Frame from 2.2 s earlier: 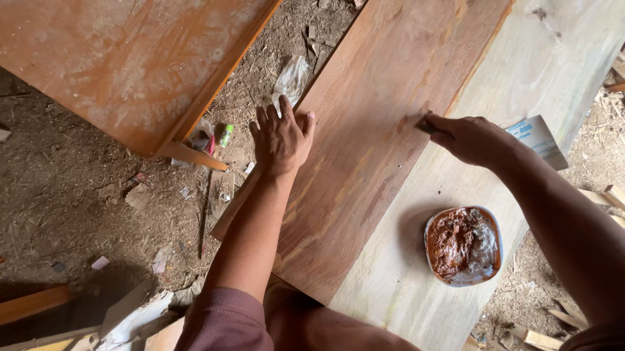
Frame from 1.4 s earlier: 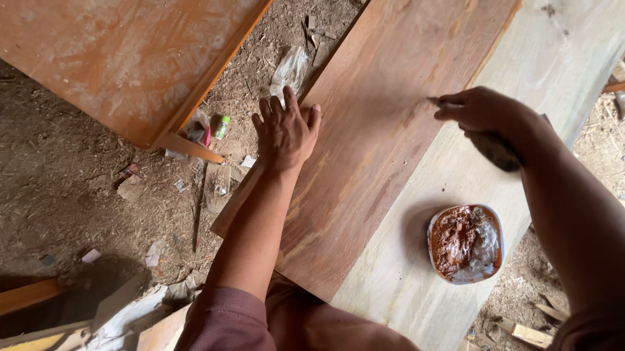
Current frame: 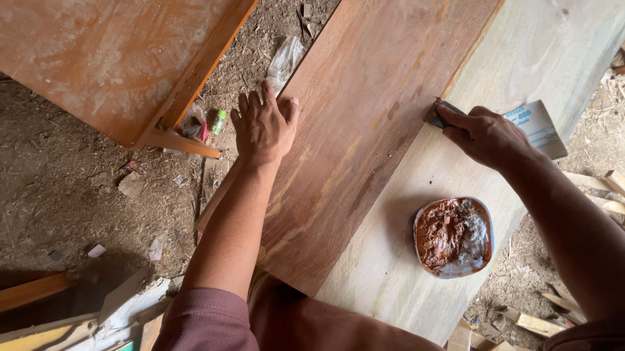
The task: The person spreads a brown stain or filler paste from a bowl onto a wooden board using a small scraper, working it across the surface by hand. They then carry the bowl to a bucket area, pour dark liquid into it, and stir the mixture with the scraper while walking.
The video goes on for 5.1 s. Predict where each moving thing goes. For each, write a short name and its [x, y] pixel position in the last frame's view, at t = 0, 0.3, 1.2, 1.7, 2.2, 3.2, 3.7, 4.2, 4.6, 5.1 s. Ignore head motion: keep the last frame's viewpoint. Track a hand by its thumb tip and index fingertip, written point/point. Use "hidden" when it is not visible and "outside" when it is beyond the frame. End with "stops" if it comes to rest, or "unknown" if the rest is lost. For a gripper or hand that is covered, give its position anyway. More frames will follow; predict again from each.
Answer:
metal scraper with dark mottled handle: [446, 119] [449, 122] [445, 135] [442, 141] [451, 123] [428, 136] [430, 137] [435, 138] [429, 139] [434, 135]
right hand: [446, 133]/[438, 109] [450, 136]/[442, 112] [444, 147]/[438, 122] [438, 155]/[432, 128] [449, 134]/[441, 110] [429, 148]/[426, 132] [430, 150]/[422, 123] [432, 150]/[425, 124] [431, 152]/[423, 127] [432, 151]/[424, 122]

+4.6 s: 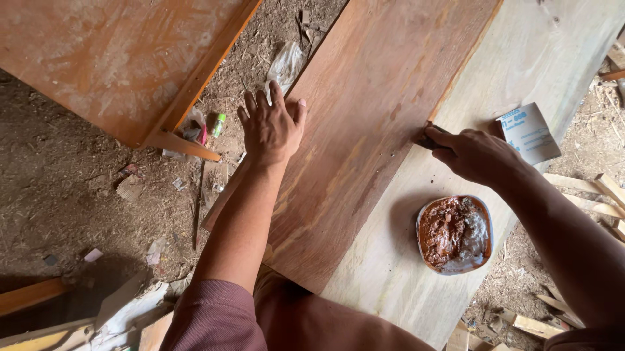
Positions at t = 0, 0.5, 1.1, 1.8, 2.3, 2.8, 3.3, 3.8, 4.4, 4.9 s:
metal scraper with dark mottled handle: [435, 140] [439, 137] [464, 157] [469, 190] [479, 156] [444, 138] [438, 147] [474, 179] [473, 170] [476, 142]
right hand: [436, 153]/[428, 129] [437, 152]/[429, 124] [441, 147]/[435, 124] [423, 163]/[417, 147] [437, 140]/[429, 121] [443, 153]/[434, 127] [436, 161]/[427, 137] [428, 143]/[423, 127] [420, 150]/[407, 121] [419, 139]/[397, 131]

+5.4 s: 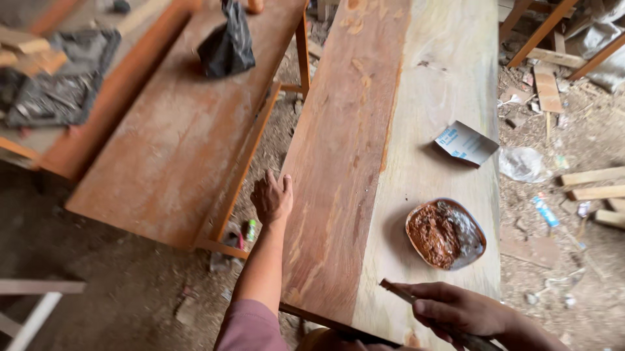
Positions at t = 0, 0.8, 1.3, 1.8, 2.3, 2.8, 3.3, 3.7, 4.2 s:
metal scraper with dark mottled handle: [441, 320] [491, 350] [497, 350] [505, 339] [525, 346] [535, 347] [516, 323] [523, 329] outside
bowl of brown filler paste: [445, 234] [445, 234] [445, 234] [445, 234] [445, 234] [445, 234] [445, 234] [451, 238] [463, 263]
left hand: [289, 171]/[268, 165] [395, 303]/[385, 268] [404, 341]/[390, 300] [382, 300]/[367, 260] [292, 145]/[267, 133] [307, 142]/[291, 128] [362, 212]/[361, 201] [401, 223]/[391, 229] [457, 319]/[440, 329]
right hand: [416, 309]/[389, 289] [483, 305]/[466, 344] [493, 304]/[466, 321] [507, 298]/[474, 314] [535, 304]/[493, 317] [548, 305]/[506, 306] [516, 285]/[489, 316] [528, 292]/[499, 306] [560, 323]/[519, 333]

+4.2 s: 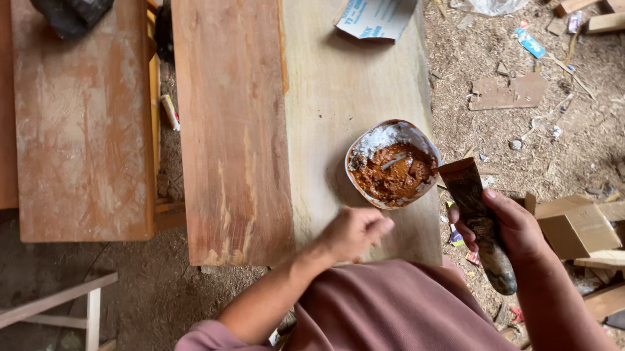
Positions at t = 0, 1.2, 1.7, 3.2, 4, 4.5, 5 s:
metal scraper with dark mottled handle: [481, 226] [444, 199] [466, 187] [471, 214] [492, 203] [468, 155] [512, 227]
bowl of brown filler paste: [393, 164] [388, 171] [390, 172] [388, 175] [400, 181] [407, 177] [414, 179]
left hand: [392, 221]/[382, 233] [354, 145]/[348, 149] [351, 152]/[348, 156] [350, 157]/[349, 161] [354, 171]/[359, 158] [362, 170]/[363, 149] [368, 171]/[370, 150]
right hand: [490, 192]/[455, 212] [440, 215]/[441, 184] [464, 206]/[472, 177] [482, 196]/[465, 184] [484, 196]/[473, 182] [481, 160]/[484, 161] [485, 198]/[492, 214]

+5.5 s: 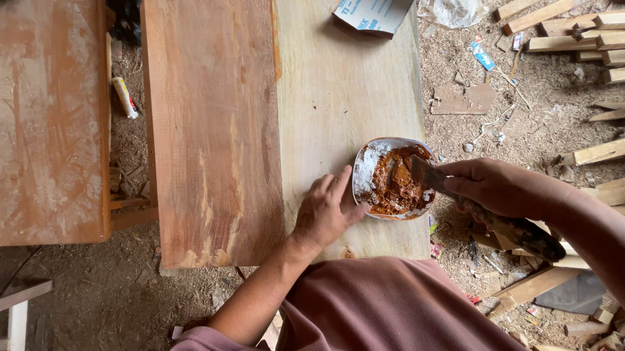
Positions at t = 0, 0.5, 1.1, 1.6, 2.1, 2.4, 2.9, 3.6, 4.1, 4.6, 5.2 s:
metal scraper with dark mottled handle: [477, 208] [462, 183] [462, 178] [487, 187] [472, 198] [463, 186] [463, 184] [471, 190] [457, 192] [442, 190] [356, 97]
left hand: [370, 210]/[345, 165] [374, 222]/[351, 172] [378, 221]/[356, 172] [374, 220]/[351, 170] [376, 224]/[350, 168] [379, 226]/[353, 170] [379, 225]/[355, 170] [378, 224]/[351, 170] [358, 215]/[340, 175] [323, 191]/[314, 170] [186, 123]/[150, 121]
right hand: [435, 185]/[422, 178] [430, 169]/[428, 187] [429, 167]/[427, 183] [449, 165]/[438, 173] [441, 179]/[432, 192] [437, 171]/[429, 184] [433, 172]/[435, 187] [459, 170]/[436, 167] [465, 192]/[450, 200] [451, 204]/[426, 183] [347, 101]/[329, 84]

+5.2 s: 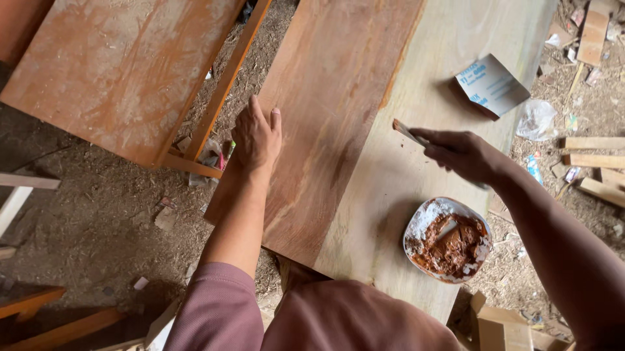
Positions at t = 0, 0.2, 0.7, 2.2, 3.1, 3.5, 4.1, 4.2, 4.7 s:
metal scraper with dark mottled handle: [436, 151] [408, 119] [406, 119] [397, 134] [400, 136] [401, 144] [432, 140] [432, 151] [452, 147]
left hand: [277, 104]/[249, 88] [279, 101]/[250, 88] [281, 108]/[254, 95] [285, 110]/[257, 96] [286, 109]/[257, 95] [286, 107]/[255, 93] [289, 109]/[260, 97] [291, 106]/[258, 93] [294, 106]/[262, 95]
right hand: [427, 151]/[416, 130] [414, 133]/[402, 115] [409, 132]/[398, 115] [402, 147]/[390, 129] [407, 150]/[393, 130] [406, 157]/[394, 135] [392, 129]/[383, 117] [391, 141]/[385, 133] [407, 138]/[404, 136]

